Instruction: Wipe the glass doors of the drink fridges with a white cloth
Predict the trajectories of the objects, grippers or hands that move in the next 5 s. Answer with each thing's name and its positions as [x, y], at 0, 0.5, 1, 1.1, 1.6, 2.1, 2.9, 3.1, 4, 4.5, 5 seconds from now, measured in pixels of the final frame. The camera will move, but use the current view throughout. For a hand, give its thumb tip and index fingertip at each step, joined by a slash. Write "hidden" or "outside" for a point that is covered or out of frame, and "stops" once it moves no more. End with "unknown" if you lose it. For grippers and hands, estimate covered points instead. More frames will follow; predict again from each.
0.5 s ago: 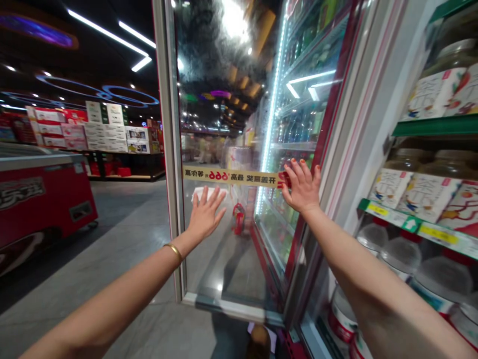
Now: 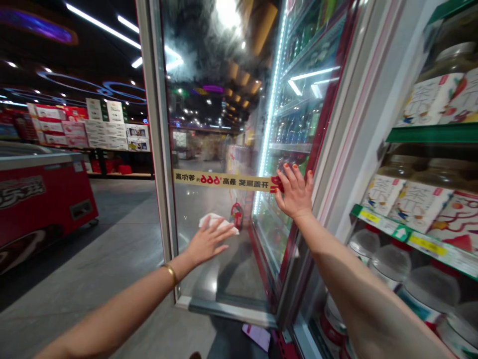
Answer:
white cloth: [218, 225] [208, 186] [170, 159] [177, 182] [171, 220] [302, 196] [295, 188] [238, 169] [245, 167] [209, 198] [208, 206]
left hand: [228, 240]/[237, 230] [224, 203]/[229, 184] [201, 182]/[196, 151] [202, 204]/[205, 176] [161, 249]/[177, 213] [175, 251]/[167, 202] [203, 217]/[188, 178] [188, 213]/[173, 177] [184, 228]/[164, 198] [182, 224]/[166, 197] [188, 226]/[163, 196]
right hand: [276, 190]/[277, 171] [276, 193]/[276, 173] [233, 204]/[230, 180] [233, 207]/[232, 183] [211, 249]/[224, 213] [296, 209]/[311, 186] [270, 202]/[293, 180] [220, 207]/[241, 173] [231, 200]/[248, 170] [205, 222]/[196, 195] [200, 231]/[188, 206]

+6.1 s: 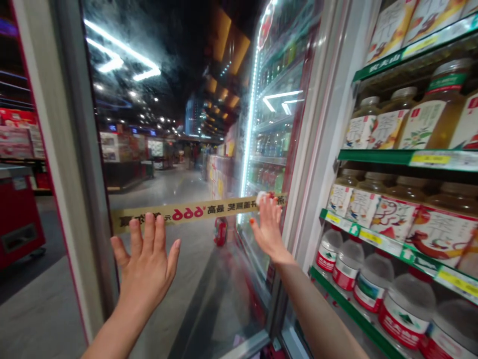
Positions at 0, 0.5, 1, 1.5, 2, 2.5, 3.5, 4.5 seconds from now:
white cloth: [266, 202] [272, 183] [236, 161] [153, 152] [152, 169] [227, 173] [231, 233] [260, 246]
left hand: [180, 245]/[161, 218] [181, 246]/[173, 222] [166, 247]/[143, 226] [171, 252]/[132, 232] [168, 253]/[127, 232] [173, 251]/[142, 228] [177, 248]/[140, 228] [178, 251]/[141, 228]
right hand: [248, 216]/[256, 194] [253, 199]/[266, 180] [218, 183]/[224, 157] [146, 184]/[132, 154] [143, 193]/[119, 167] [221, 193]/[227, 169] [224, 246]/[223, 226] [245, 256]/[253, 237]

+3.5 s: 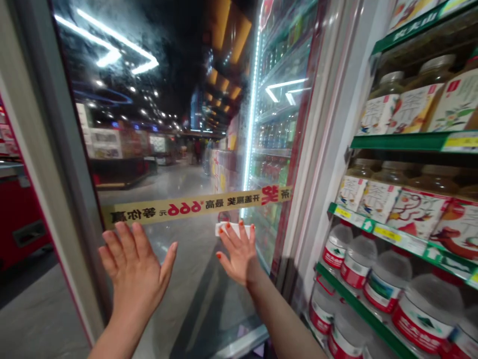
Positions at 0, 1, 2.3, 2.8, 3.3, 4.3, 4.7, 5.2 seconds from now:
white cloth: [233, 230] [264, 244] [264, 234] [245, 241] [270, 243] [217, 223] [226, 212] [249, 198]
left hand: [176, 246]/[134, 225] [176, 249]/[135, 225] [170, 252]/[140, 234] [168, 256]/[143, 240] [168, 261]/[143, 244] [170, 245]/[148, 222] [177, 217]/[149, 187] [175, 220]/[145, 191]
right hand: [225, 244]/[225, 224] [248, 255]/[257, 235] [238, 255]/[252, 237] [225, 260]/[236, 241] [246, 254]/[264, 240] [216, 239]/[202, 222] [222, 231]/[212, 208] [233, 215]/[229, 190]

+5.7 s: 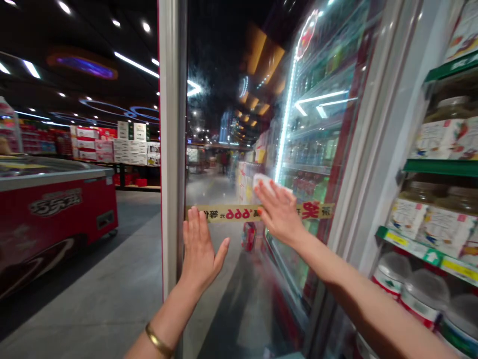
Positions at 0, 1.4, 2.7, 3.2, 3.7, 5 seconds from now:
white cloth: [273, 188] [330, 196] [327, 213] [295, 234] [309, 204] [249, 145]
right hand: [256, 207]/[249, 185] [305, 208]/[316, 188] [297, 224]/[308, 205] [274, 247]/[286, 228] [283, 222]/[296, 203] [230, 167]/[231, 144]

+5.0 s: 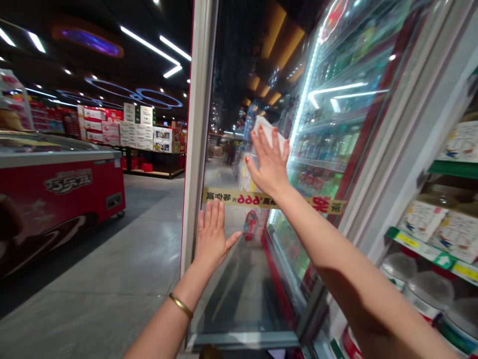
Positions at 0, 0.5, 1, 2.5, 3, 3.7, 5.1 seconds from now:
white cloth: [270, 137] [253, 227] [327, 171] [322, 199] [323, 203] [276, 218] [306, 193]
left hand: [239, 230]/[221, 204] [237, 235]/[219, 208] [234, 231]/[221, 207] [237, 231]/[222, 208] [234, 233]/[224, 210] [242, 255]/[228, 227] [227, 241]/[223, 221]
right hand: [248, 158]/[251, 134] [251, 246]/[232, 234] [294, 183]/[316, 165] [306, 213]/[313, 194] [306, 218]/[317, 199] [260, 239]/[269, 216] [283, 213]/[296, 190]

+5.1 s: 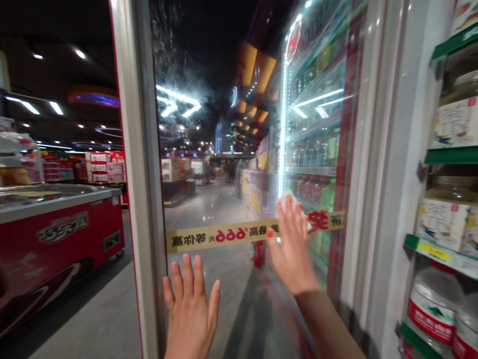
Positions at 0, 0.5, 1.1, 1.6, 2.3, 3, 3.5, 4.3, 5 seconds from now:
white cloth: [291, 209] [261, 206] [268, 238] [273, 235] [313, 196] [351, 196] [332, 175] [314, 154] [243, 197]
left hand: [211, 280]/[198, 258] [212, 275]/[198, 253] [217, 269]/[202, 247] [222, 271]/[204, 247] [239, 241]/[231, 215] [260, 213]/[259, 185] [257, 211]/[255, 184] [216, 220]/[214, 195] [225, 228]/[213, 203]
right hand: [271, 236]/[278, 207] [252, 239]/[250, 210] [257, 261]/[249, 238] [260, 257]/[253, 234] [293, 220]/[303, 194] [313, 212]/[339, 191] [301, 199]/[321, 173] [288, 182]/[296, 156] [235, 219]/[222, 204]

